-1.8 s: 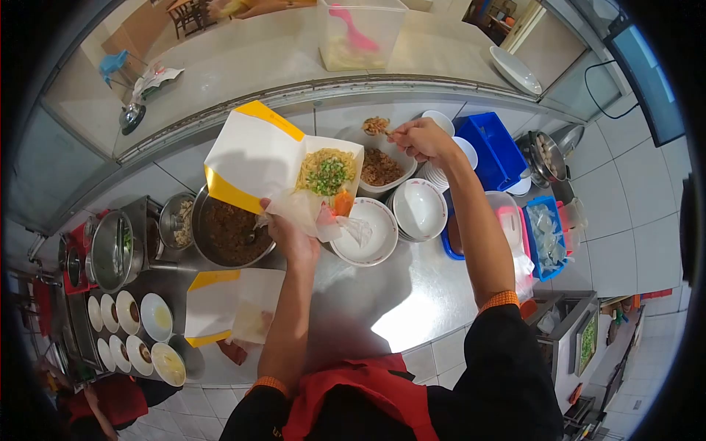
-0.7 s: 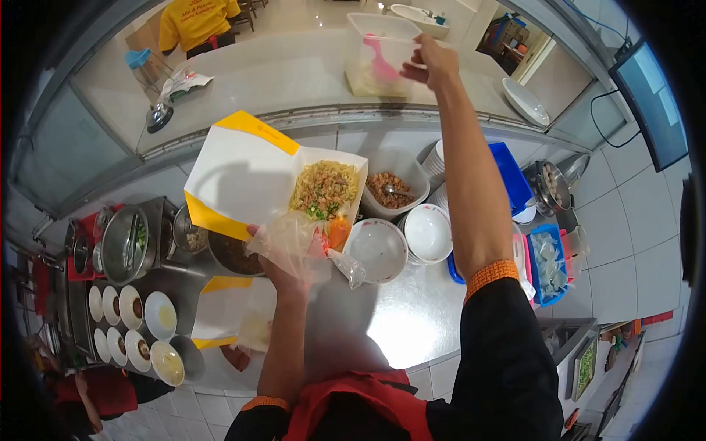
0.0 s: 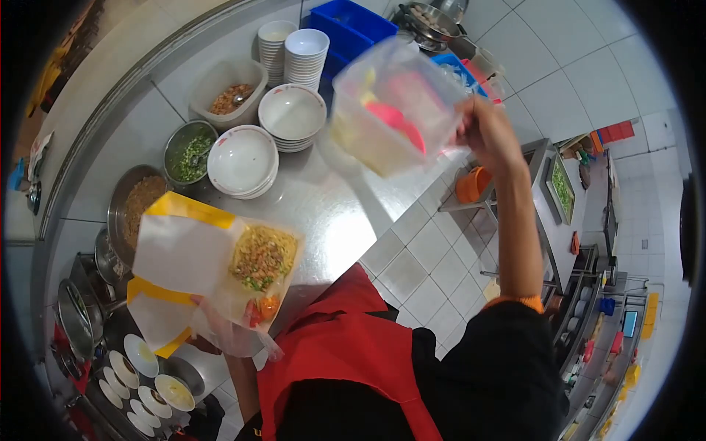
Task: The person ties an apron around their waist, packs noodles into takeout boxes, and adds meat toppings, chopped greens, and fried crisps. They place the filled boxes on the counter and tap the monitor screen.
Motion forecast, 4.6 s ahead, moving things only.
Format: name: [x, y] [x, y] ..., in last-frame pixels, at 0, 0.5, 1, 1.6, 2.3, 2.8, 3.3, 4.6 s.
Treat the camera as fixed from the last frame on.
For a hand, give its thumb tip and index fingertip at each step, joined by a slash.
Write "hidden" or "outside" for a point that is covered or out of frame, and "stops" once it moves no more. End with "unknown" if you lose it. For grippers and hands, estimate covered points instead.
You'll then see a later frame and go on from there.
yellow and white takeout box with noodles: [226, 265] [292, 247] [303, 212] [301, 223] [297, 222] [285, 231] [291, 225] [288, 224]
clear square container with pink scoop: [395, 108] [407, 153] stops
clear plastic sauce packets: [234, 329] [284, 291] [302, 259] [297, 261] [295, 250] stops
round plastic tub of fried crisps: hidden hidden hidden hidden hidden hidden [325, 389] [265, 310]
left hand: [208, 294]/[212, 276] [260, 270]/[288, 267] [274, 228]/[291, 231] [272, 248]/[249, 258] [316, 187]/[301, 174] [303, 214]/[283, 207] [374, 367]/[364, 366] [416, 306]/[416, 322]
right hand: [460, 101]/[458, 115] [443, 162]/[440, 171] [310, 266]/[309, 245] [313, 273]/[308, 255] [351, 209]/[354, 213] [320, 226]/[314, 223] [297, 218]/[294, 217] [271, 294]/[271, 292]

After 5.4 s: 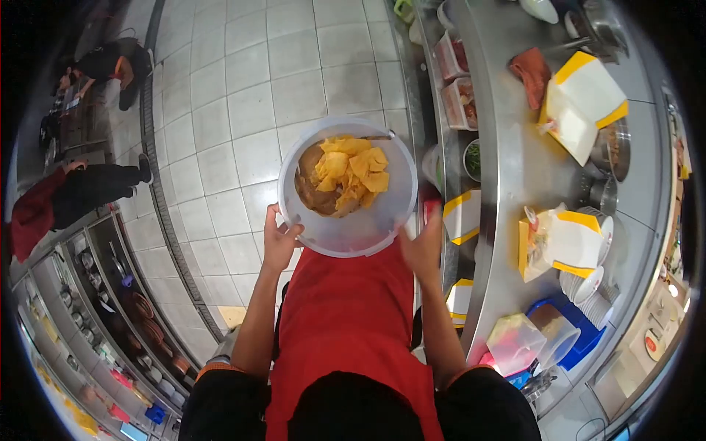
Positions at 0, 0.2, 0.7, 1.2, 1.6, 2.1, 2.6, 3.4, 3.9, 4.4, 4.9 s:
round plastic tub of fried crisps: [347, 185] [345, 203] [336, 180] [353, 177] [347, 182] [367, 186] [414, 201] [427, 220] [419, 246] [400, 224] [400, 192]
metal tongs: [375, 137] [387, 148] [475, 208] [322, 191] [350, 171] [469, 203] [560, 281] [560, 282] [408, 183] [444, 200] [581, 284]
golden fried crisp: hidden hidden hidden hidden [320, 160] [400, 147] [533, 250] [544, 271] stops
golden fried crisp: hidden hidden hidden hidden hidden hidden hidden hidden hidden [373, 181] [552, 225]
left hand: [300, 227]/[290, 209] [289, 246]/[278, 223] [267, 240]/[246, 214] [273, 225]/[255, 195] [262, 215]/[249, 187] [282, 213]/[274, 188] [352, 215]/[350, 187] [361, 239]/[356, 205] [362, 253]/[363, 218] [339, 227]/[335, 197] [348, 201]/[345, 177]
right hand: [397, 225]/[419, 207] [401, 166]/[426, 136] [481, 236]/[501, 216] [339, 205]/[335, 196] [382, 176]/[389, 161] [507, 222]/[504, 216] [575, 291]/[574, 292] [560, 305]/[574, 295] [417, 208]/[419, 199] [473, 211]/[480, 196] [585, 305]/[589, 300]

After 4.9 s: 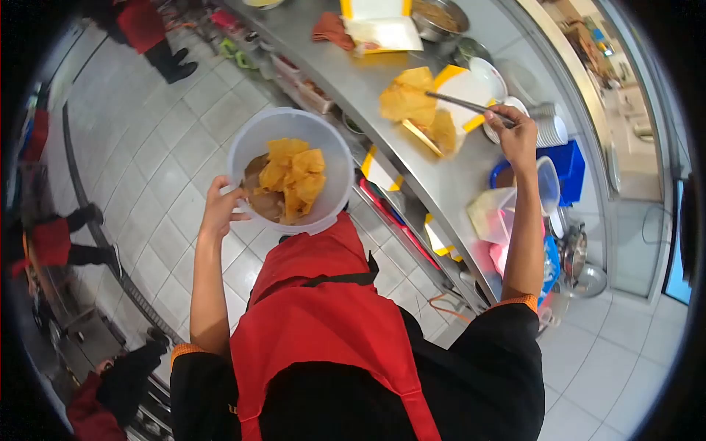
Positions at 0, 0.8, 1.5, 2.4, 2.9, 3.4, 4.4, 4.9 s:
yellow and white takeout box with noodles: [447, 110] [447, 110] [447, 110] [447, 110] [447, 110] [447, 110] [460, 98] [562, 46]
clear plastic sauce packets: [415, 112] [415, 112] [415, 112] [415, 112] [415, 112] [415, 112] [435, 73] [551, 20]
round plastic tub of fried crisps: [290, 171] [303, 180] [295, 190] [293, 185] [293, 136] hidden hidden hidden
metal tongs: [466, 105] [487, 145] [467, 140] [292, 155] [282, 115] hidden hidden hidden
golden fried crisp: [408, 97] [443, 125] [442, 128] [441, 127] [441, 127] [441, 127] [460, 98] [559, 40]
left hand: [246, 192]/[237, 181] [260, 201]/[252, 191] [255, 215]/[245, 204] [275, 213]/[264, 212] [298, 159]/[290, 163] [297, 158]/[298, 160] [426, 87]/[424, 97] [541, 19]/[537, 23]
right hand: [487, 113]/[489, 109] [501, 156]/[507, 159] [481, 151]/[486, 143] [336, 184]/[343, 167] [371, 247]/[392, 239] [390, 218]/[388, 214] [491, 112]/[484, 117] [580, 62]/[573, 60]

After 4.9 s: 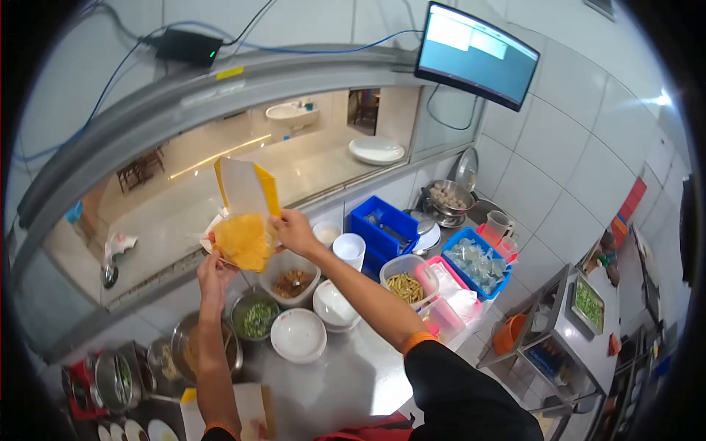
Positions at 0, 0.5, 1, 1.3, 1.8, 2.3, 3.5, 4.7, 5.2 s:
yellow and white takeout box with noodles: [245, 220] [239, 198] [227, 197] [223, 196] [222, 194] [222, 194] [222, 194] [222, 194] hidden
yellow and white takeout box with sauce packets: [234, 410] [234, 410] [234, 410] [234, 410] [234, 410] [234, 410] [253, 400] [241, 412] hidden
golden fried crisp: [243, 240] [230, 200] [222, 195] [219, 192] [217, 193] hidden hidden hidden hidden
red-orange cloth: outside outside outside outside outside outside [224, 438] [376, 389] [381, 355]
left hand: [214, 252]/[221, 260] [199, 206]/[207, 209] [207, 227]/[204, 224] [203, 219]/[199, 215] [187, 282]/[182, 275] outside [236, 440]/[226, 437] [394, 388]/[390, 374] [394, 350]/[388, 334]
right hand: [272, 219]/[268, 224] [254, 196]/[251, 200] [384, 107]/[389, 98] [437, 67]/[437, 57] [397, 143]/[392, 131] [321, 374]/[309, 367] [296, 400]/[297, 404] [435, 439]/[430, 440] outside

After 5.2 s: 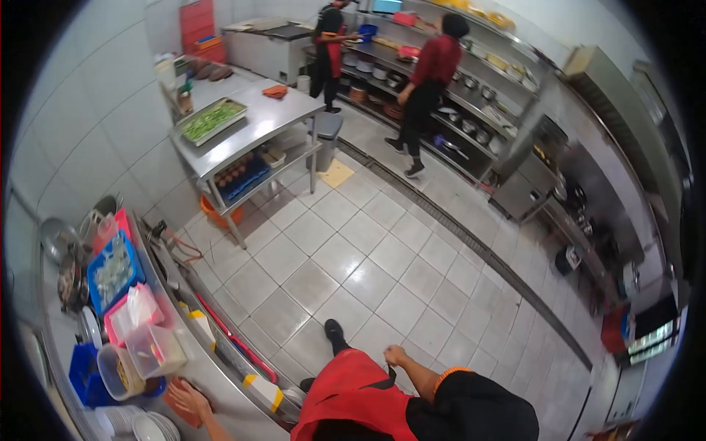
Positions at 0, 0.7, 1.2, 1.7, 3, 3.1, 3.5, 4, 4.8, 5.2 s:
red-orange cloth: [183, 404] [177, 390] stops
left hand: [182, 382]/[169, 385] [289, 346]/[284, 343] [336, 334]/[334, 332] [305, 326]/[310, 327] [341, 302]/[341, 304] [340, 302]/[342, 304] [338, 304]/[344, 302] [356, 297]/[362, 296] [369, 304]/[372, 303] [368, 309]/[372, 311]
right hand: [384, 353]/[384, 357] [393, 360]/[389, 365] [406, 325]/[404, 330] [391, 330]/[390, 336] [393, 310]/[386, 307] [393, 316]/[385, 309] [396, 318]/[387, 312] [398, 312]/[391, 308] [402, 303]/[400, 314] [404, 308]/[411, 319]

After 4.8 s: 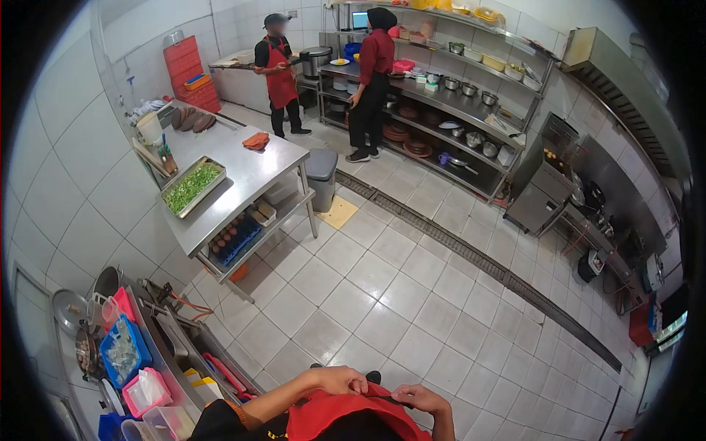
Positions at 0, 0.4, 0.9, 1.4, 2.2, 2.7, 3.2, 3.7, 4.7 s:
left hand: [358, 397]/[362, 393] [356, 404]/[361, 403] [359, 402]/[367, 394] [362, 394]/[371, 388] [365, 391]/[375, 384] [366, 394]/[377, 384] [368, 390]/[380, 362] [351, 380]/[366, 357] [340, 372]/[352, 351]
right hand: [392, 395]/[392, 403] [394, 400]/[401, 410] [419, 392]/[419, 404] [426, 384]/[428, 393] [421, 389]/[422, 395] [422, 390]/[423, 396] [435, 374]/[429, 380] [426, 373]/[416, 376] [405, 376]/[400, 374]

